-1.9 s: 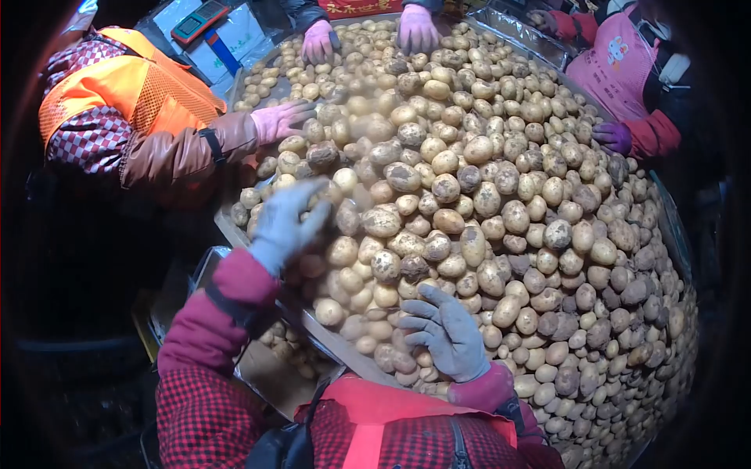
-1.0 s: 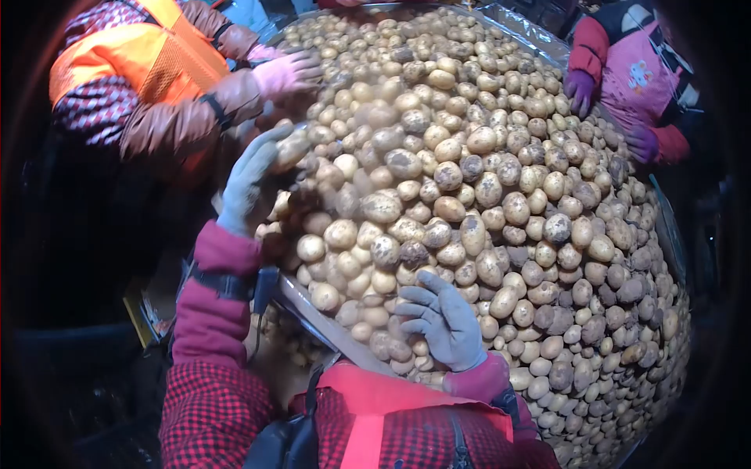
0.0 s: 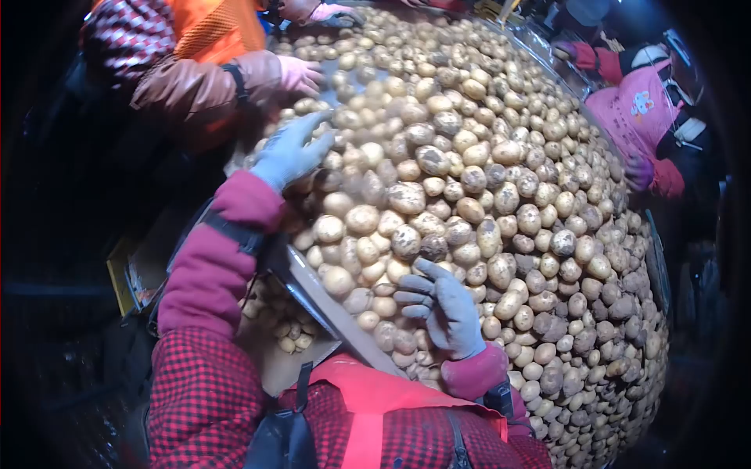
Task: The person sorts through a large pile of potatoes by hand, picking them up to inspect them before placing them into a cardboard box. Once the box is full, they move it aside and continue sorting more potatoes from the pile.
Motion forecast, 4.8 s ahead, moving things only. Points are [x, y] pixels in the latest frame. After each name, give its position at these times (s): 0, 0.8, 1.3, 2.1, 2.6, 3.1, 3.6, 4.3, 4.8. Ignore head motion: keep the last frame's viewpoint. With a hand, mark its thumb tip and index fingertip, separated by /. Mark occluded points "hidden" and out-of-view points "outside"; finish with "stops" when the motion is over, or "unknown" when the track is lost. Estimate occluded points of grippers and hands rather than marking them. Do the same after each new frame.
dirt-patched brown potato: [319, 132] [444, 288] [435, 305] [228, 277] hidden hidden hidden hidden hidden
left hand: [329, 144]/[324, 120] [440, 296]/[453, 264] [425, 257]/[455, 267] [236, 290]/[232, 274] [435, 195]/[444, 143] [461, 166]/[458, 134] [437, 212]/[456, 188] [411, 170]/[442, 148] [385, 153]/[413, 134]
right hand: [444, 280]/[418, 262] [455, 295]/[429, 279] [450, 315]/[438, 284] [441, 295]/[425, 274] [471, 283]/[455, 261] [465, 282]/[450, 261] stops

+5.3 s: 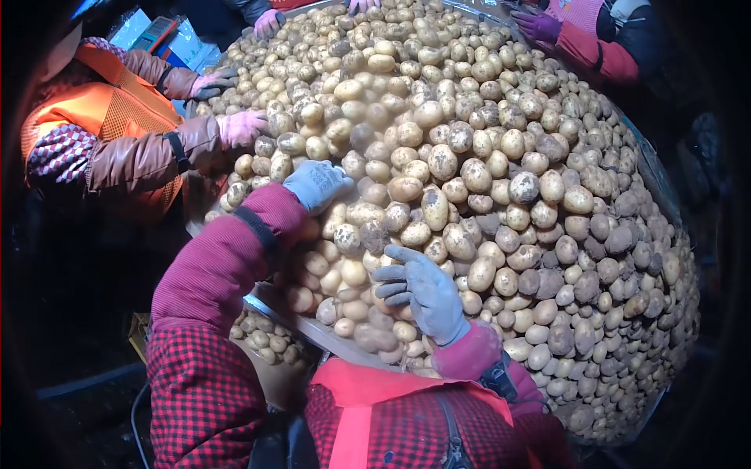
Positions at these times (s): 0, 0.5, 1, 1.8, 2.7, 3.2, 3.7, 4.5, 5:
small smooth oval potato: hidden [417, 279] [407, 288] [400, 291] [400, 289] [401, 289] [404, 292] [404, 292] [412, 285]
round golden potato: hidden hidden [290, 116] [232, 234] hidden hidden hidden hidden hidden
dirt-speckled pale potato: [397, 217] [397, 217] [397, 217] [397, 217] [397, 217] [397, 217] [375, 221] [226, 308] [213, 397]
left hand: [338, 191]/[342, 189] [390, 266]/[404, 217] [301, 121]/[280, 114] [228, 246]/[213, 210] [307, 208]/[317, 183] [375, 226]/[376, 205] [378, 233]/[378, 200] [200, 301]/[215, 283] [205, 394]/[193, 394]
right hand: [411, 267]/[391, 251] [426, 264]/[395, 242] [409, 272]/[394, 249] [395, 282]/[393, 247] [394, 287]/[394, 247] [397, 282]/[394, 247] [393, 289]/[393, 247] [407, 277]/[397, 247] [423, 264]/[401, 243]

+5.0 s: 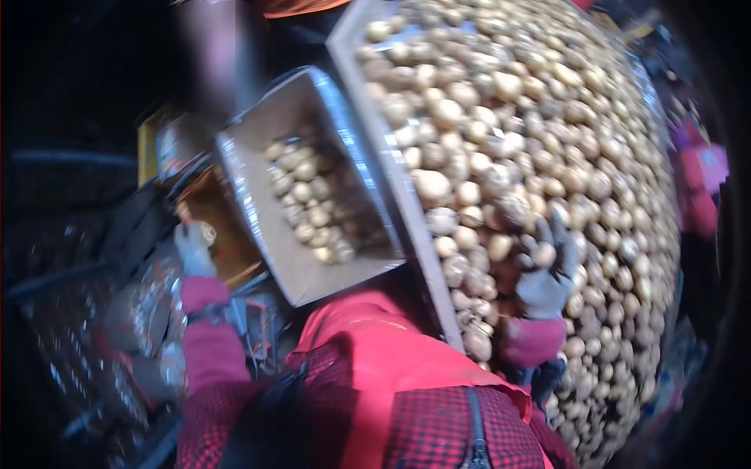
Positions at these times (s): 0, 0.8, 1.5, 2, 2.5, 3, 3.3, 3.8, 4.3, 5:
small smooth oval potato: [543, 254] [558, 286] [561, 287] stops
smooth pale yellow potato: hidden hidden hidden hidden hidden [616, 153] [613, 133] [308, 132] hidden hidden
left hand: [198, 225]/[181, 217] [510, 168]/[537, 154] [584, 237]/[605, 228] [531, 141]/[533, 129] [603, 213]/[613, 196] [618, 163]/[623, 155] [619, 142]/[618, 125] [306, 127]/[312, 118] [463, 128]/[476, 95] [599, 212]/[621, 209]
right hand: [569, 246]/[558, 216] [560, 277]/[578, 250] [563, 277]/[581, 251] [572, 273]/[581, 248] [583, 275]/[577, 246] [579, 275]/[573, 245] [581, 274]/[576, 245] [559, 275]/[582, 248] [552, 277]/[582, 248] [582, 274]/[576, 244]

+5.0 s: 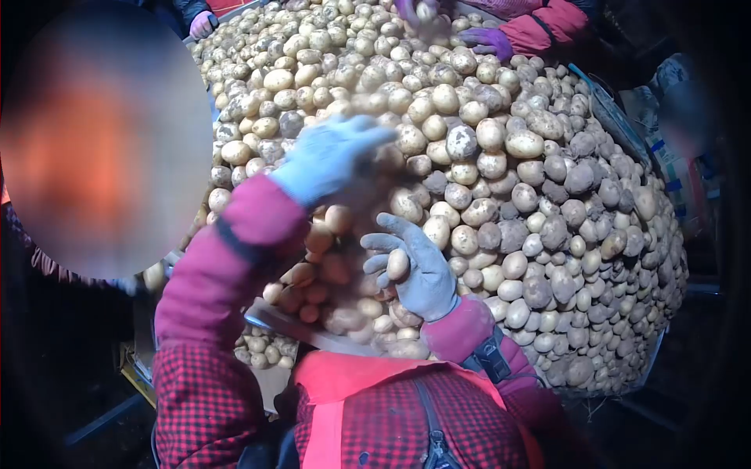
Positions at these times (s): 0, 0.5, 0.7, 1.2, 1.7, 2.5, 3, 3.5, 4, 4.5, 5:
small smooth oval potato: [398, 264] [397, 266] [396, 264] [393, 263] [394, 262] [394, 263] [435, 241] [478, 127] [421, 164] [427, 202] [433, 245]
left hand: [371, 168]/[391, 136] [366, 203]/[382, 178] [319, 205]/[321, 191] [257, 185]/[251, 156] [233, 108]/[230, 88] [187, 317]/[172, 309] [237, 207]/[223, 168] [446, 77]/[432, 66] [361, 120]/[360, 96] [284, 110]/[287, 97] [363, 74]/[371, 69]
right hand: [402, 241]/[380, 217] [407, 233]/[379, 222] [392, 245]/[381, 217] [385, 251]/[379, 217] [385, 253]/[378, 218] [404, 233]/[376, 219] [435, 218]/[414, 191] [476, 124]/[491, 96] [415, 173]/[419, 142] [410, 223]/[402, 194] [434, 218]/[404, 204]

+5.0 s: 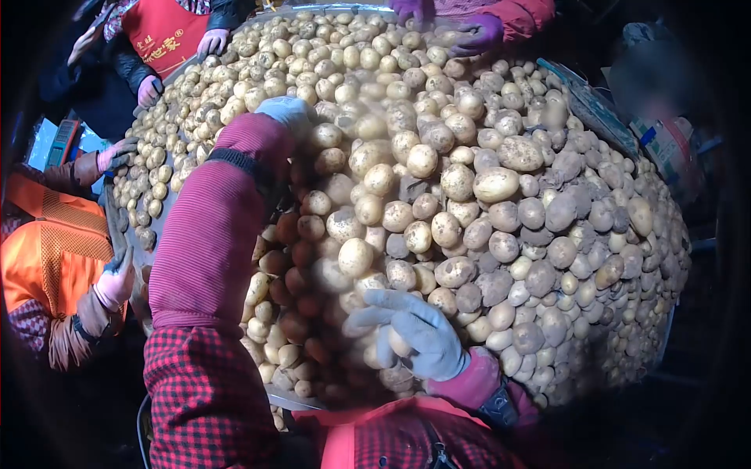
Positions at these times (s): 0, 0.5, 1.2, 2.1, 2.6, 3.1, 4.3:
small smooth oval potato: [400, 341] [396, 340] [387, 359] [386, 354] [386, 354] [388, 354] [382, 353]
left hand: [306, 134]/[316, 123] [288, 177]/[286, 172] [358, 231]/[352, 201] [404, 222]/[428, 198] [291, 210]/[289, 202] [360, 167]/[349, 156] [402, 127]/[407, 118]
right hand: [397, 315]/[365, 299] [404, 318]/[370, 292] [389, 321]/[351, 316] [394, 322]/[357, 308] [391, 332]/[356, 315] [395, 327]/[358, 312] [385, 329]/[350, 314]

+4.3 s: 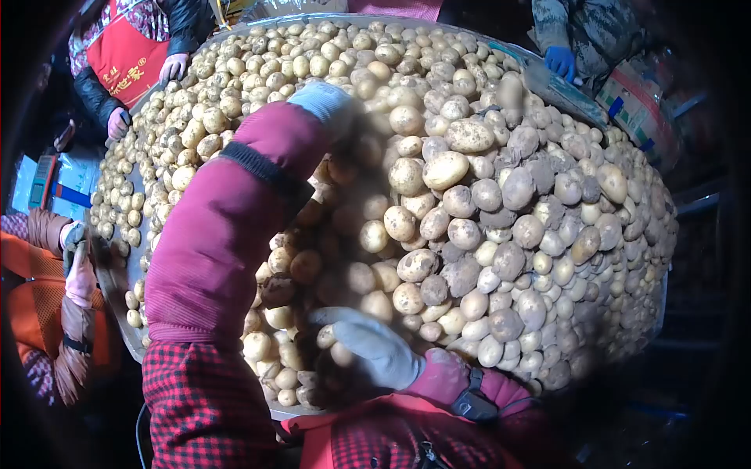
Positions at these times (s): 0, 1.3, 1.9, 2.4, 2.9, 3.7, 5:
small smooth oval potato: [343, 353] [397, 339] [377, 339] [383, 332] [377, 341] [374, 363] [372, 358]
small yellow potato: [327, 337] [390, 316] [362, 322] [370, 315] [362, 326] [372, 348] [358, 338]
large muddy potato: hidden [160, 371] [213, 452] [197, 441] outside hidden hidden
oblong dirt-spotted potato: hidden [192, 404] [238, 462] [223, 453] outside hidden hidden
left hand: [347, 128]/[353, 118] [158, 392]/[162, 367] [207, 459]/[213, 445] [192, 450]/[198, 434] outside [253, 417]/[213, 402] [236, 285]/[227, 260]
right hand: [340, 328]/[310, 317] [411, 305]/[370, 295] [368, 327]/[347, 299] [375, 318]/[351, 292] [363, 342]/[350, 305] [404, 325]/[367, 321] [352, 353]/[338, 317]

